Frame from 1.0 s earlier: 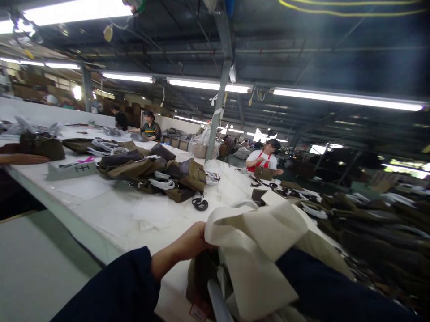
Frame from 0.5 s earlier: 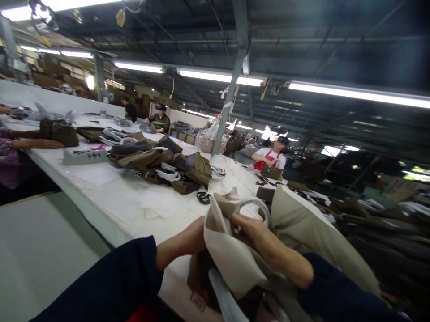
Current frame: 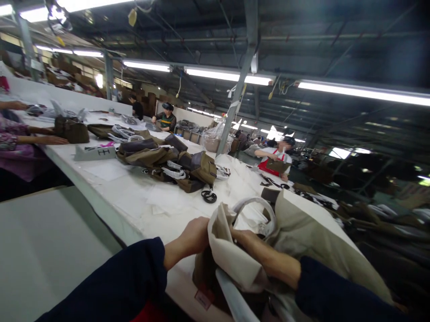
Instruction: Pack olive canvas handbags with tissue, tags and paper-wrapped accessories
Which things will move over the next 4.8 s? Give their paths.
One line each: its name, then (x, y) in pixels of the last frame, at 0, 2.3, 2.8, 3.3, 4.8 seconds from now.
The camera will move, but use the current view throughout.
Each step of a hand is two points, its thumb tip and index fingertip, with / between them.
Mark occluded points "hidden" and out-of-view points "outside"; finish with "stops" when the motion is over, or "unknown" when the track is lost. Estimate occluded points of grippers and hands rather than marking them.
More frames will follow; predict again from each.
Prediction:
olive canvas handbag with wrapped handles: (225, 284) (251, 284) (241, 281) (240, 278) (260, 280)
large beige tissue paper sheet: (286, 246) (322, 261) (306, 257) hidden (275, 265)
left hand: (213, 235)/(215, 236) (282, 275)/(290, 252) (277, 243)/(281, 230) (259, 255)/(271, 236) (265, 259)/(279, 259)

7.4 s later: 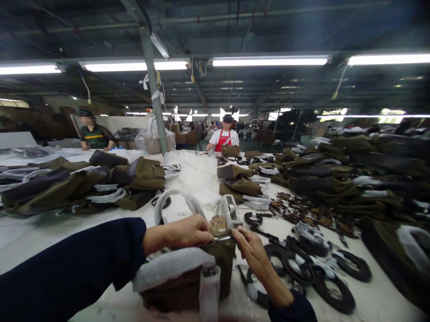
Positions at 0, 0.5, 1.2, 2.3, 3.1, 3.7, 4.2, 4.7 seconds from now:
olive canvas handbag with wrapped handles: (191, 276) (184, 260) (188, 257) (151, 273) (118, 284) (134, 267) (122, 269) (132, 266)
left hand: (214, 241)/(202, 246) (154, 240)/(139, 247) (160, 222)/(169, 227) (144, 232)/(151, 222) (126, 207)/(135, 203) (148, 226)/(156, 198) (127, 224)/(139, 219) (113, 238)/(132, 236)
right hand: (234, 229)/(241, 244) (237, 222)/(245, 233) (195, 288)/(198, 279) (166, 242)/(173, 225) (168, 196)/(170, 192) (162, 209)/(164, 211) (160, 218)/(162, 213) (166, 222)/(177, 229)

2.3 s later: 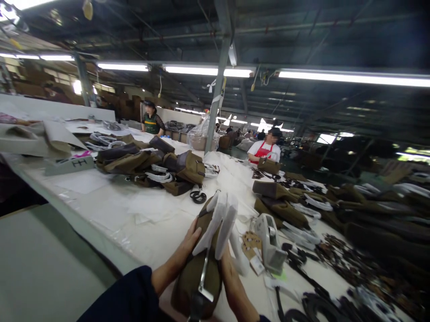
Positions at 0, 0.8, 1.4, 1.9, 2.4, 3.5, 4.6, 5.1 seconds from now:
olive canvas handbag with wrapped handles: (202, 267) (199, 269) (214, 261) (205, 258) (209, 258) (208, 259) (184, 256) (192, 220)
left hand: (202, 225)/(203, 217) (214, 202)/(218, 201) (240, 230)/(241, 203) (214, 218)/(220, 217) (201, 225)/(206, 228) (209, 221)/(210, 218) (196, 187)/(194, 195) unknown
right hand: (220, 244)/(222, 227) (242, 203)/(243, 200) (236, 213)/(234, 216) (237, 223)/(235, 217) (242, 229)/(245, 239) (233, 210)/(238, 212) (253, 230)/(251, 232) (226, 218)/(225, 215)

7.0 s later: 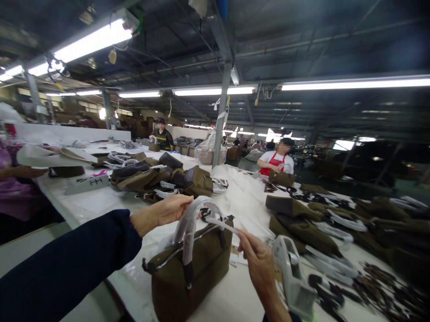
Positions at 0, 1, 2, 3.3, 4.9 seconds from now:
olive canvas handbag with wrapped handles: (191, 270) (194, 267) (196, 270) (193, 278) (201, 280)
narrow white paper strip: (220, 224) (207, 201) (217, 210) hidden (211, 217)
left hand: (197, 200)/(200, 211) (210, 193)/(204, 196) (219, 203)/(213, 206) (221, 198)/(216, 191) (214, 231)/(208, 229)
right hand: (240, 235)/(235, 235) (218, 196)/(214, 203) (220, 207)/(222, 218) (209, 203)/(217, 212) (234, 261)/(231, 270)

